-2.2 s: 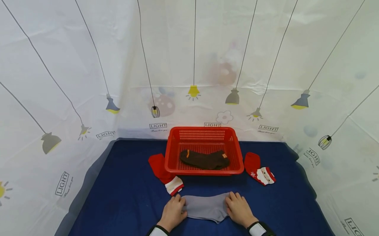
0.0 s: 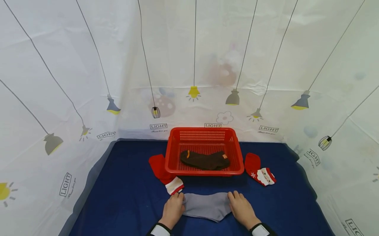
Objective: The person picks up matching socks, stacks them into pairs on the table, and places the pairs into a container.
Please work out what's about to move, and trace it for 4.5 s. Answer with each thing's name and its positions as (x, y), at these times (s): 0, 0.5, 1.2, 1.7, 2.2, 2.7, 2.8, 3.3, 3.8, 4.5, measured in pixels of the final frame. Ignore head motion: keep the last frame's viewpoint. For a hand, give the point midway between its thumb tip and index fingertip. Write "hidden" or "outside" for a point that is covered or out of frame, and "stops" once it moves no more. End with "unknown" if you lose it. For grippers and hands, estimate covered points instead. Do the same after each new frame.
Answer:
pair of light gray socks: (206, 206) (206, 197) (207, 186) (206, 178) (205, 171) (205, 162) (205, 162) (205, 158) stops
left hand: (182, 199) (180, 192) (181, 180) (180, 173) (180, 165) (181, 156) (182, 155) (184, 150) (186, 148) (188, 147)
right hand: (228, 199) (229, 192) (231, 180) (229, 171) (228, 165) (227, 156) (227, 155) (224, 150) (224, 149) (221, 147)

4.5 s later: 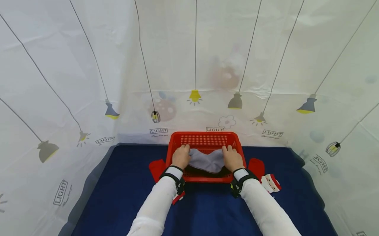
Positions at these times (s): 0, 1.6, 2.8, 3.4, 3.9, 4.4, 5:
left hand: (189, 152) (188, 149) (187, 162) (190, 161) (191, 166) (189, 182) (188, 207)

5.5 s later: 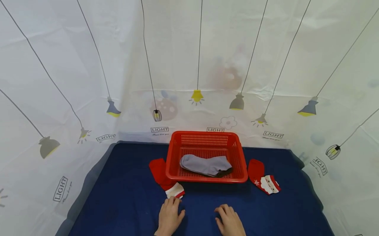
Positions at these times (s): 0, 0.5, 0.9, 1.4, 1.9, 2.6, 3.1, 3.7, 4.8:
red Santa sock: (165, 180) (165, 180) (165, 180) (165, 180) (163, 173) (164, 178) (166, 185) (172, 198) (196, 205)
left hand: (183, 203) (175, 189) (172, 184) (176, 182) (175, 181) (174, 182) (174, 191) (183, 198) (207, 204)
right hand: (214, 212) (215, 211) (215, 211) (216, 211) (215, 211) (216, 208) (217, 204) (216, 200) (218, 206)

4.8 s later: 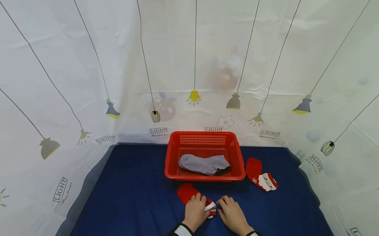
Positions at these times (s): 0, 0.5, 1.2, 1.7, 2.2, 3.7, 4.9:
red Santa sock: (194, 195) (197, 198) (199, 202) (199, 202) (199, 201) (201, 202) (203, 207)
left hand: (206, 202) (208, 204) (192, 202) (188, 196) (187, 192) (186, 197) (188, 206)
right hand: (217, 204) (218, 204) (215, 209) (211, 212) (209, 213) (216, 205) (222, 207)

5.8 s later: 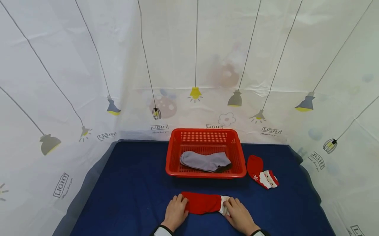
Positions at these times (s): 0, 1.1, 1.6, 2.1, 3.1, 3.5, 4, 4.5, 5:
red Santa sock: (204, 203) (204, 203) (204, 206) (204, 212) (205, 202) stops
left hand: (188, 203) (186, 200) (185, 203) (184, 208) (184, 193) (184, 190) (183, 188) (183, 195) (182, 200)
right hand: (223, 207) (224, 204) (224, 206) (225, 210) (223, 194) (223, 188) (224, 186) (226, 194) (225, 198)

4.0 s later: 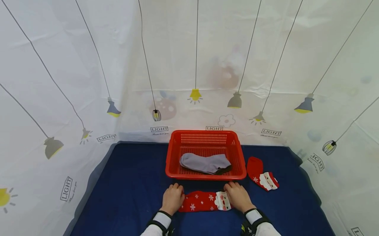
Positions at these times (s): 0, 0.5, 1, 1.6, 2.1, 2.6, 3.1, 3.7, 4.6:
left hand: (183, 190) (183, 197) (182, 202) (182, 203) (182, 204) (190, 202) stops
right hand: (224, 188) (226, 196) (225, 200) (227, 202) (228, 206) (219, 202) (222, 202) (237, 191) (250, 180)

